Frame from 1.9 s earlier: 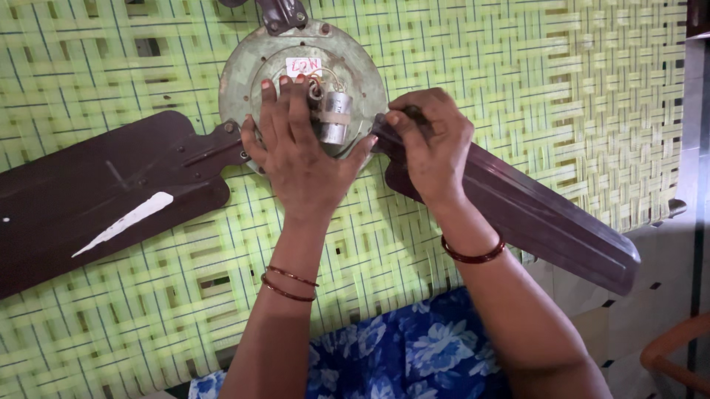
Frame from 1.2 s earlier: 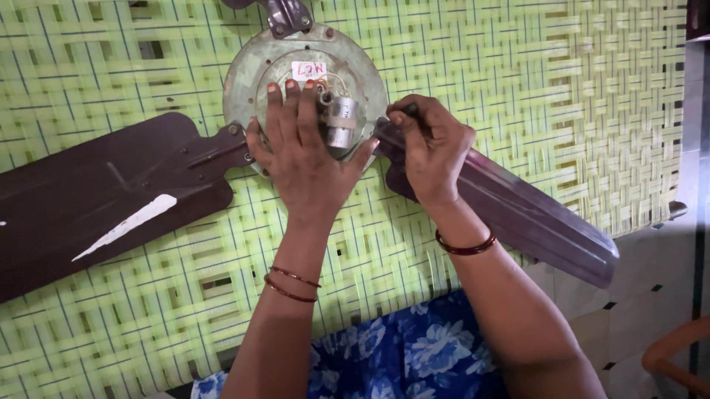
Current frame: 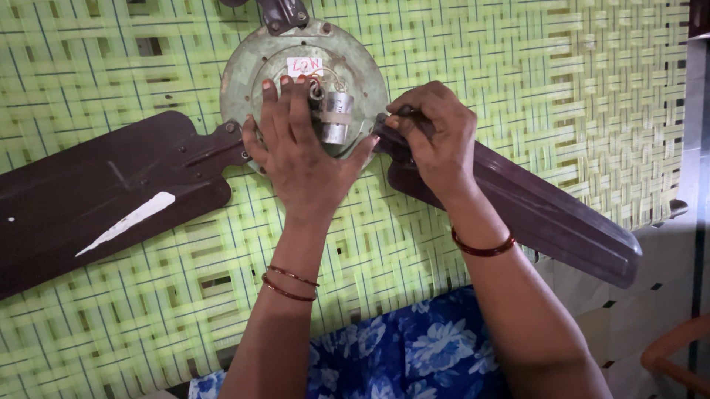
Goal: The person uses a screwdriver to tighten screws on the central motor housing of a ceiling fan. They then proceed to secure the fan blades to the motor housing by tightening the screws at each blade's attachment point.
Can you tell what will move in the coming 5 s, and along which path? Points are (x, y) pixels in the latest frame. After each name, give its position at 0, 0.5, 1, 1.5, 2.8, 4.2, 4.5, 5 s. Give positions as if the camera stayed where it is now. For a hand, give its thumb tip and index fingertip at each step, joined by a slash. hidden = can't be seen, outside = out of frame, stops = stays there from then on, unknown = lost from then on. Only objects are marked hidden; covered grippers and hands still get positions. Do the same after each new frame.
right hand: (399, 116)/(395, 106) (398, 110)/(403, 104) (400, 112)/(411, 105) (421, 112)/(411, 107) (407, 103)/(433, 121) (407, 120)/(415, 123) (410, 120)/(415, 121) (419, 118)/(419, 114)

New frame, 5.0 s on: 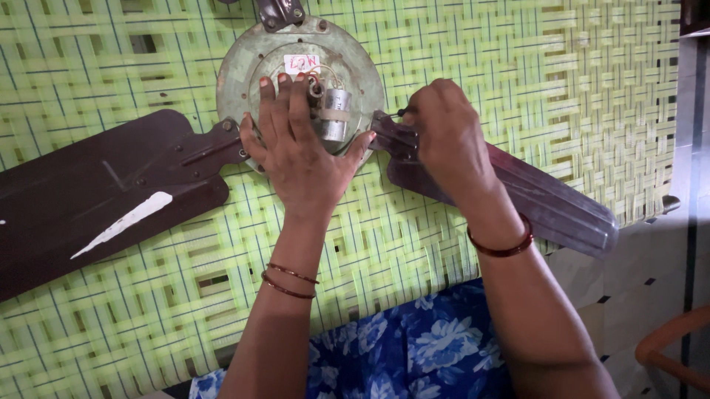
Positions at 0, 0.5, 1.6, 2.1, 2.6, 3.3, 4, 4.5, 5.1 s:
small black-handled screwdriver: (405, 111) (418, 107) (427, 108) (425, 109) (420, 110) (424, 109) (420, 110) (408, 112) (404, 107)
right hand: (417, 113)/(417, 110) (401, 108)/(414, 94) (411, 102)/(431, 99) (407, 105)/(428, 103) (407, 108)/(421, 101) (409, 105)/(428, 104) (404, 108)/(421, 106) (419, 108)/(405, 105) (395, 110)/(397, 106)

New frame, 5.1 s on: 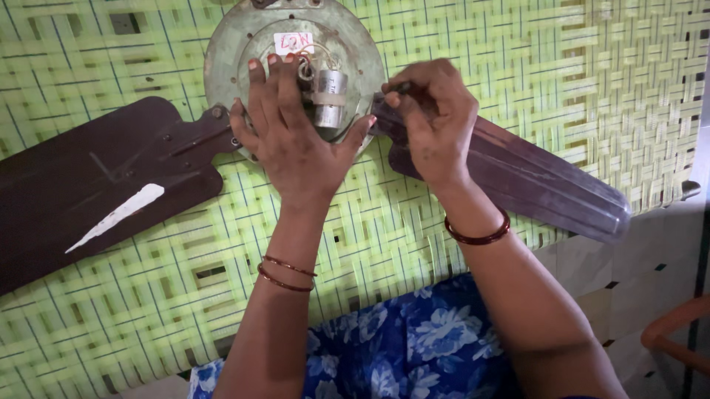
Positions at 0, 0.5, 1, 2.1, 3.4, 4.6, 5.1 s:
small black-handled screwdriver: (404, 89) (439, 70) (408, 107) (421, 92) (416, 90) (415, 82) (418, 84)
right hand: (394, 92)/(396, 88) (454, 62)/(453, 54) (382, 104)/(392, 98) (428, 69)/(413, 91) (399, 92)/(415, 75) (414, 81)/(413, 74) (418, 76)/(422, 64)

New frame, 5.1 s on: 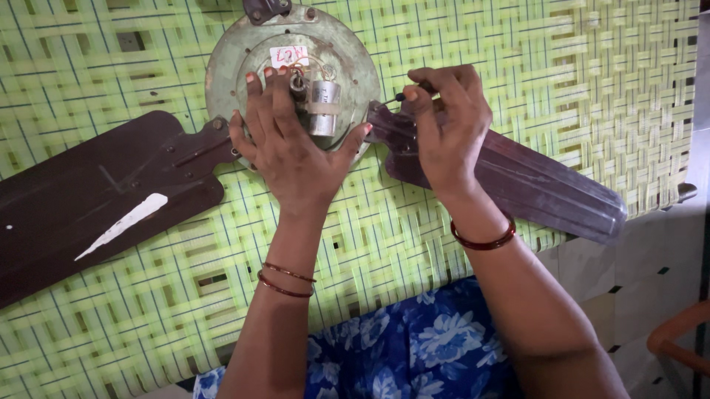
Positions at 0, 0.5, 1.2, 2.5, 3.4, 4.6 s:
right hand: (410, 86)/(414, 75) (399, 97)/(416, 91) (421, 100)/(409, 88) (424, 89)/(430, 71) (406, 93)/(413, 69) (404, 96)/(399, 83)

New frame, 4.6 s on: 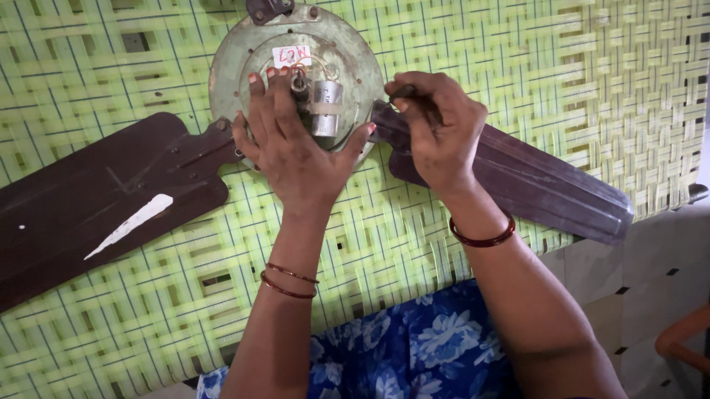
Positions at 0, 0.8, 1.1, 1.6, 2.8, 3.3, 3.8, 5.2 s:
small black-handled screwdriver: (404, 93) (408, 96) (416, 87) (416, 82) (405, 105) (406, 101) (445, 94) (423, 92)
right hand: (405, 95)/(400, 82) (394, 96)/(403, 82) (409, 90)/(423, 66) (420, 90)/(429, 73) (390, 110)/(401, 86) (412, 96)/(403, 85) (452, 72)/(438, 64) (429, 85)/(425, 87)

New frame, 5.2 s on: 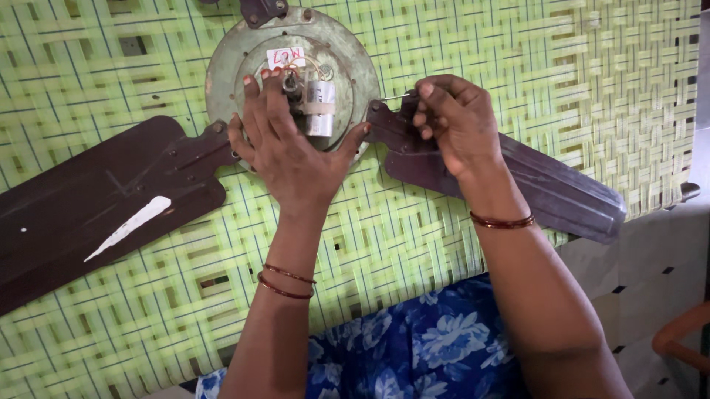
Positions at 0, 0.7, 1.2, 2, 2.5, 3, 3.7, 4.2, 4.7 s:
small black-handled screwdriver: (419, 93) (424, 93) (425, 101) (414, 102) (406, 102) (403, 98) (403, 98) (417, 91) (423, 94)
right hand: (425, 86)/(421, 88) (416, 93)/(415, 91) (407, 102)/(417, 98) (395, 110)/(406, 100) (409, 101)/(398, 92) (406, 91)/(408, 70) (415, 97)/(410, 87) (436, 81)/(436, 80) (423, 93)/(426, 86)

